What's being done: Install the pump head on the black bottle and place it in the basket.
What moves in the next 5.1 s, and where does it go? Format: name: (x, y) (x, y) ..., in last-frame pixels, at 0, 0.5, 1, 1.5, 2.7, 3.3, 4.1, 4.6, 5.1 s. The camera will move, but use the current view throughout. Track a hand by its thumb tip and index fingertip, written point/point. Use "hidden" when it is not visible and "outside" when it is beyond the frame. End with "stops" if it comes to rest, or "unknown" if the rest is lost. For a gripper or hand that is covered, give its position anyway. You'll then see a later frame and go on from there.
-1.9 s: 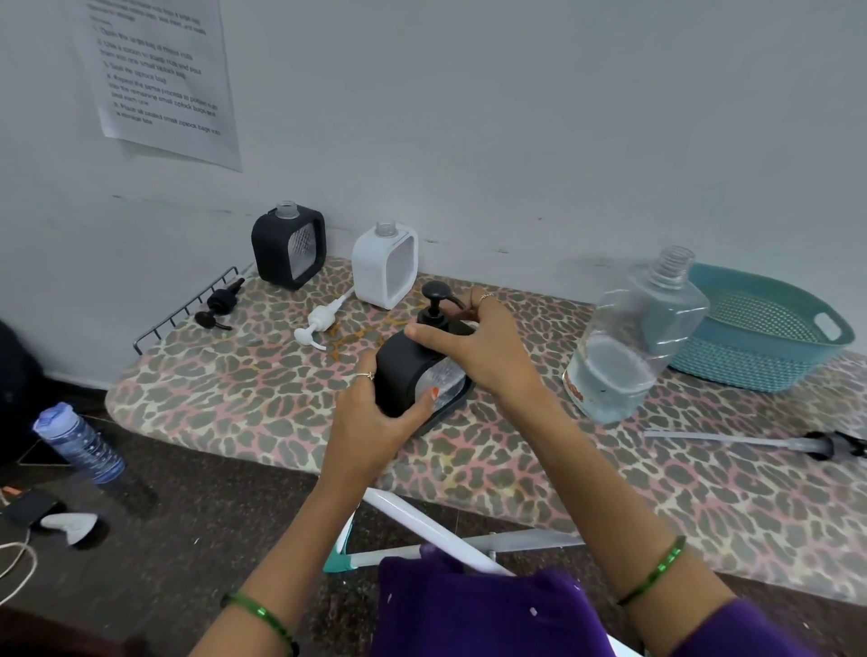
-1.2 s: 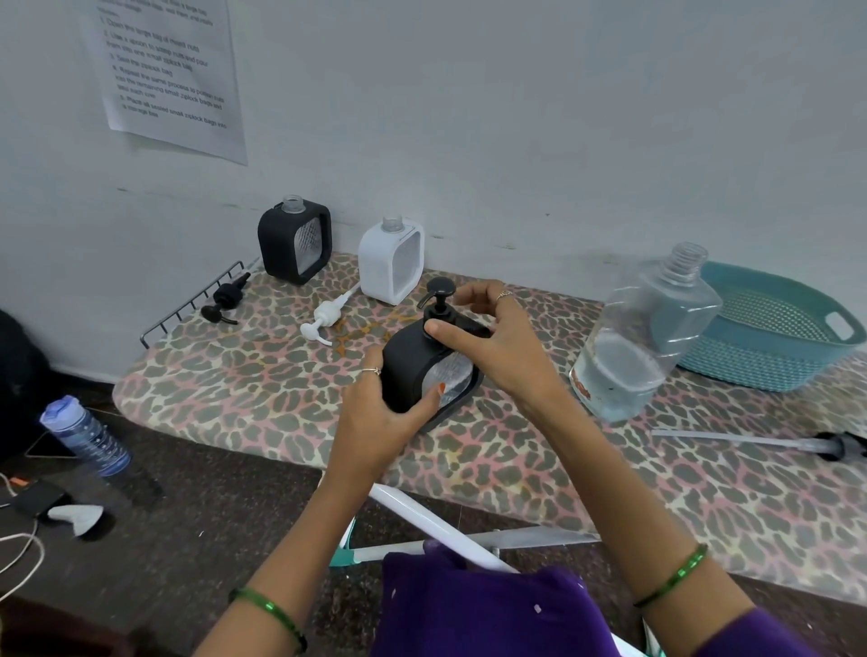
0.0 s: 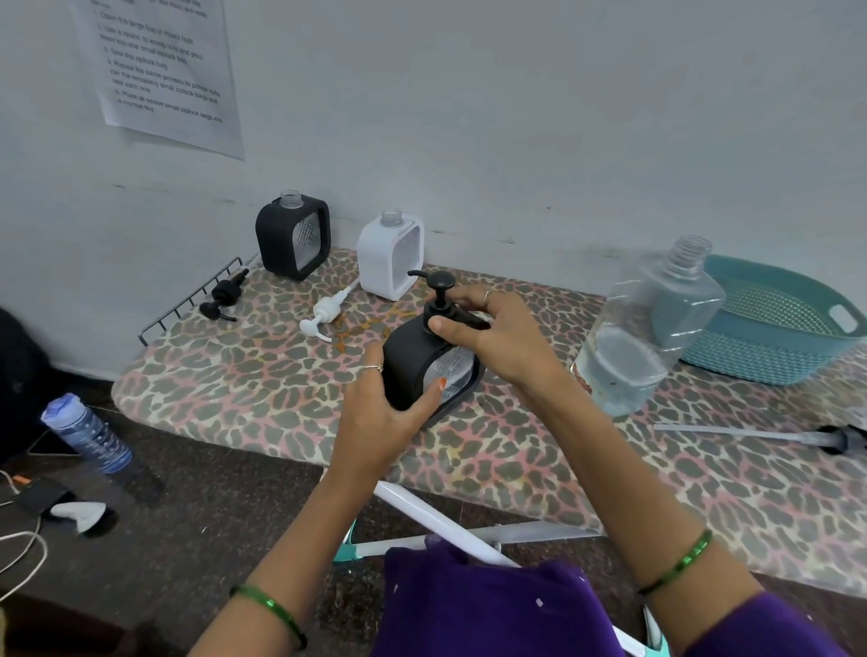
black square dispenser bottle: (431, 366) (430, 365) (432, 365) (451, 370) outside outside (808, 295) (804, 303) (803, 305)
black pump head: (440, 293) (443, 294) (437, 294) (460, 308) outside outside (844, 241) (849, 261) (851, 272)
left hand: (442, 379)/(409, 349) (442, 382)/(407, 355) (442, 380)/(413, 346) (447, 389)/(427, 340) outside (663, 468)/(670, 422) (647, 485)/(650, 435) (646, 485)/(649, 432) (650, 473)/(650, 429)
right hand: (430, 320)/(434, 296) (424, 315)/(440, 289) (433, 348)/(435, 295) (474, 379)/(474, 324) outside outside (809, 294)/(863, 294) (783, 304)/outside (786, 311)/outside

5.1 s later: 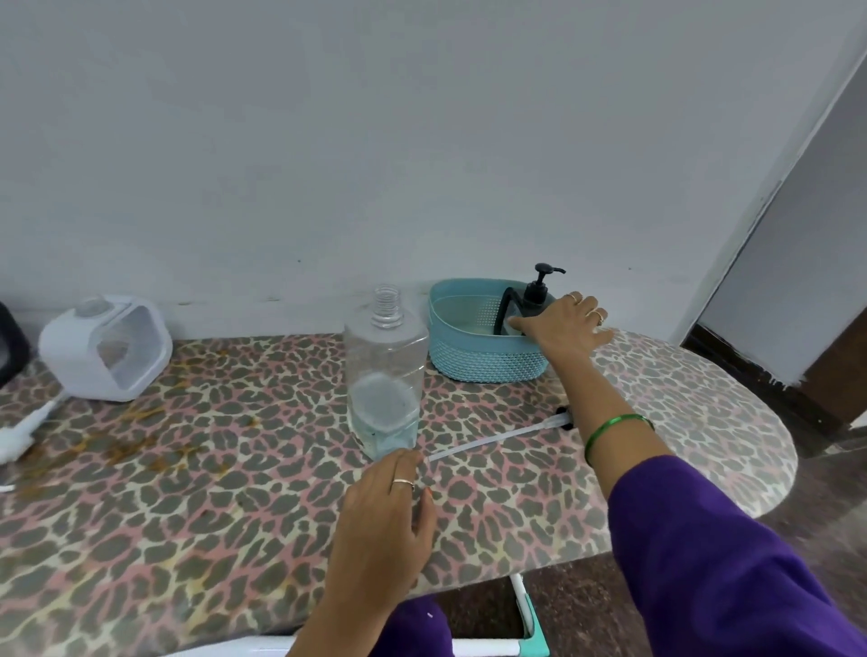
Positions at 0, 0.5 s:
left hand: (428, 510)/(420, 465) (425, 491)/(417, 444)
right hand: (513, 319)/(579, 299) (530, 298)/(587, 284)

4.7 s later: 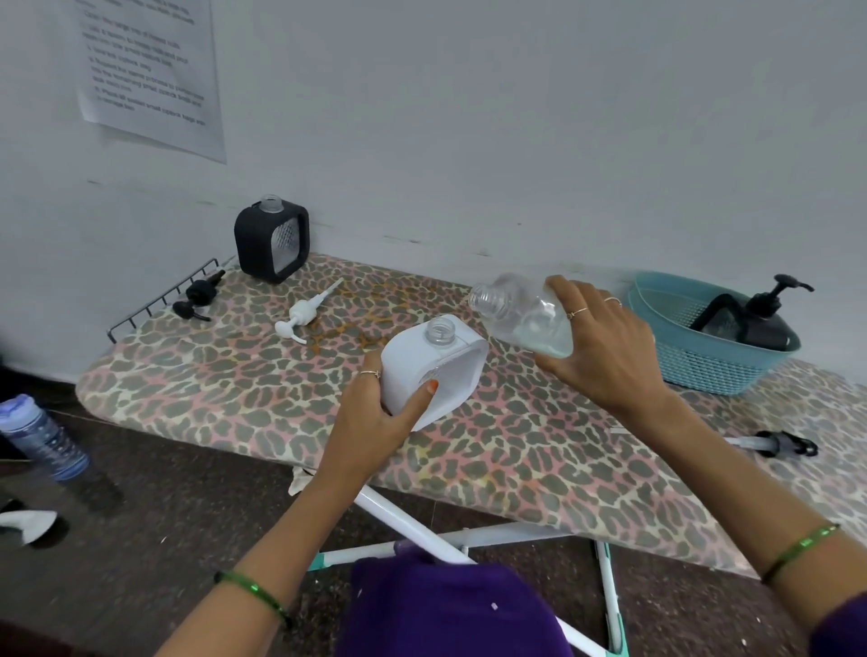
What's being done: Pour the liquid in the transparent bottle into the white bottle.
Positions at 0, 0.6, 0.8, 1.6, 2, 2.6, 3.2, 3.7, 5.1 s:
left hand: (432, 381)/(407, 351) (433, 380)/(402, 357) (433, 382)/(399, 369) (436, 380)/(405, 361) (435, 383)/(410, 350) (433, 384)/(405, 353) (434, 382)/(407, 352) (433, 384)/(405, 355) (433, 383)/(402, 358)
right hand: (539, 356)/(553, 284) (528, 356)/(543, 280) (529, 354)/(540, 280) (536, 339)/(540, 277) (543, 339)/(538, 276) (551, 331)/(539, 275) (548, 331)/(536, 272) (550, 332)/(535, 272) (544, 323)/(535, 269)

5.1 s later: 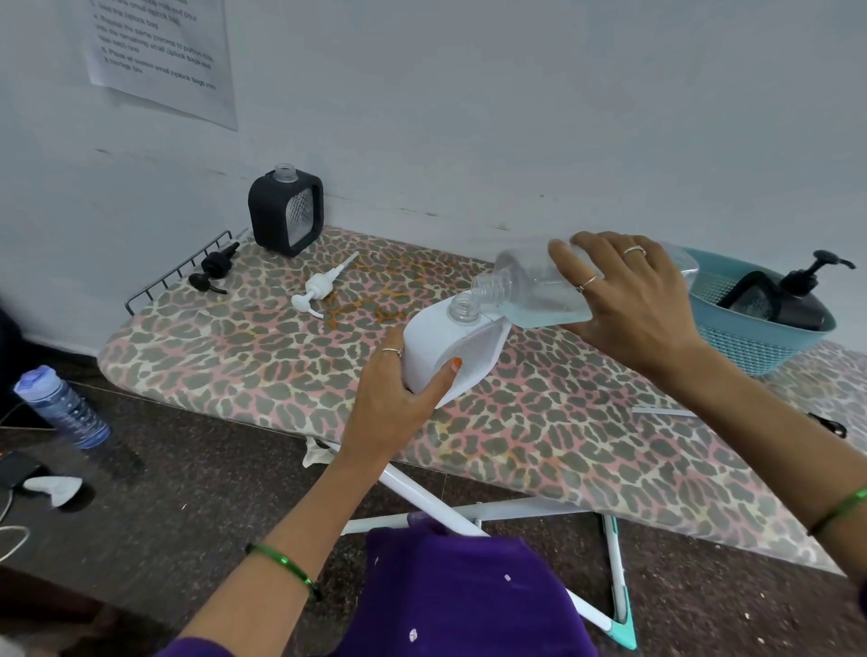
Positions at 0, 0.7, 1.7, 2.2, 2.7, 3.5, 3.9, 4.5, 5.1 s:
large transparent bottle: (566, 286) (566, 285) (566, 282) (565, 283) (565, 283) (563, 286) (543, 291) (585, 296) (621, 325)
right hand: (569, 299)/(563, 241) (567, 300)/(561, 241) (567, 299)/(562, 238) (570, 301)/(560, 241) (568, 303)/(560, 240) (571, 308)/(563, 245) (544, 324)/(558, 254) (548, 304)/(605, 259) (580, 323)/(649, 295)

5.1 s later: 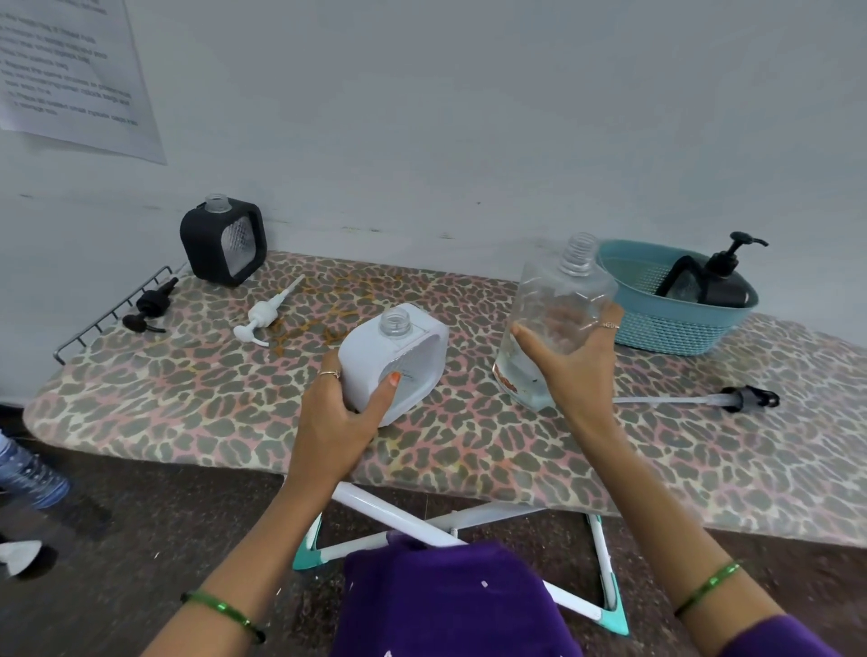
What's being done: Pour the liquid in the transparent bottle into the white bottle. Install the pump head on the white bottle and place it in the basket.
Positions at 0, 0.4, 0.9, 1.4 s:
left hand: (394, 377)/(366, 349) (396, 380)/(365, 352) (398, 384)/(362, 374) (399, 376)/(364, 367)
right hand: (514, 326)/(577, 291) (509, 330)/(582, 294) (756, 339)/(771, 337) (783, 355)/(817, 352)

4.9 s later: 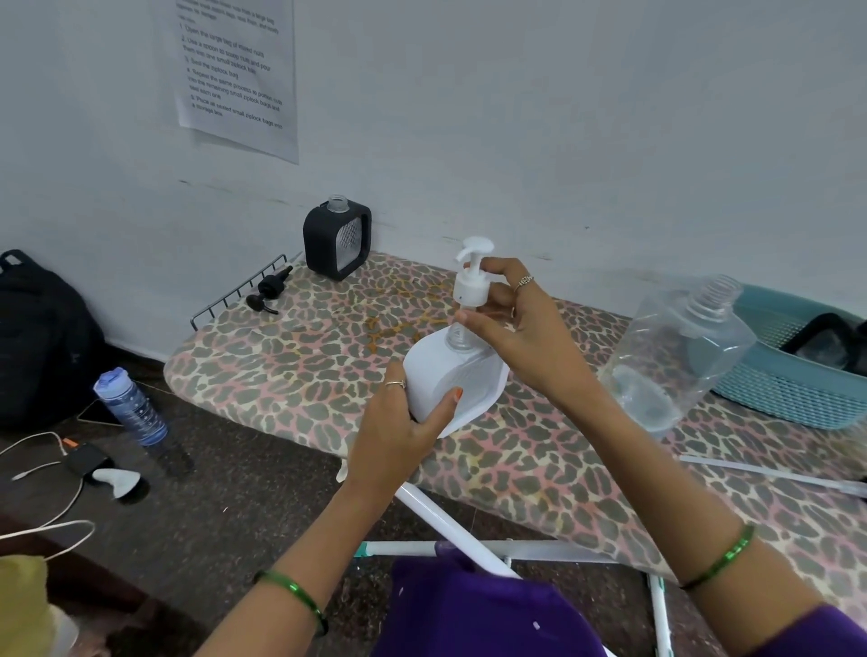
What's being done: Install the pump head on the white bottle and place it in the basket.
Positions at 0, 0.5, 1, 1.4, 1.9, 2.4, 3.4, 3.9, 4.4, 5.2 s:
white pump head: (471, 284) (468, 318) (463, 323) (472, 318) (464, 320) (463, 320) (463, 320) (462, 322) stops
right hand: (457, 311)/(471, 268) (460, 340)/(464, 307) (456, 332)/(458, 316) (460, 328)/(452, 307) (451, 328)/(453, 299) (448, 331)/(464, 300) (442, 327)/(464, 301) (448, 330)/(461, 318) (453, 333)/(436, 322) (453, 343)/(448, 329)

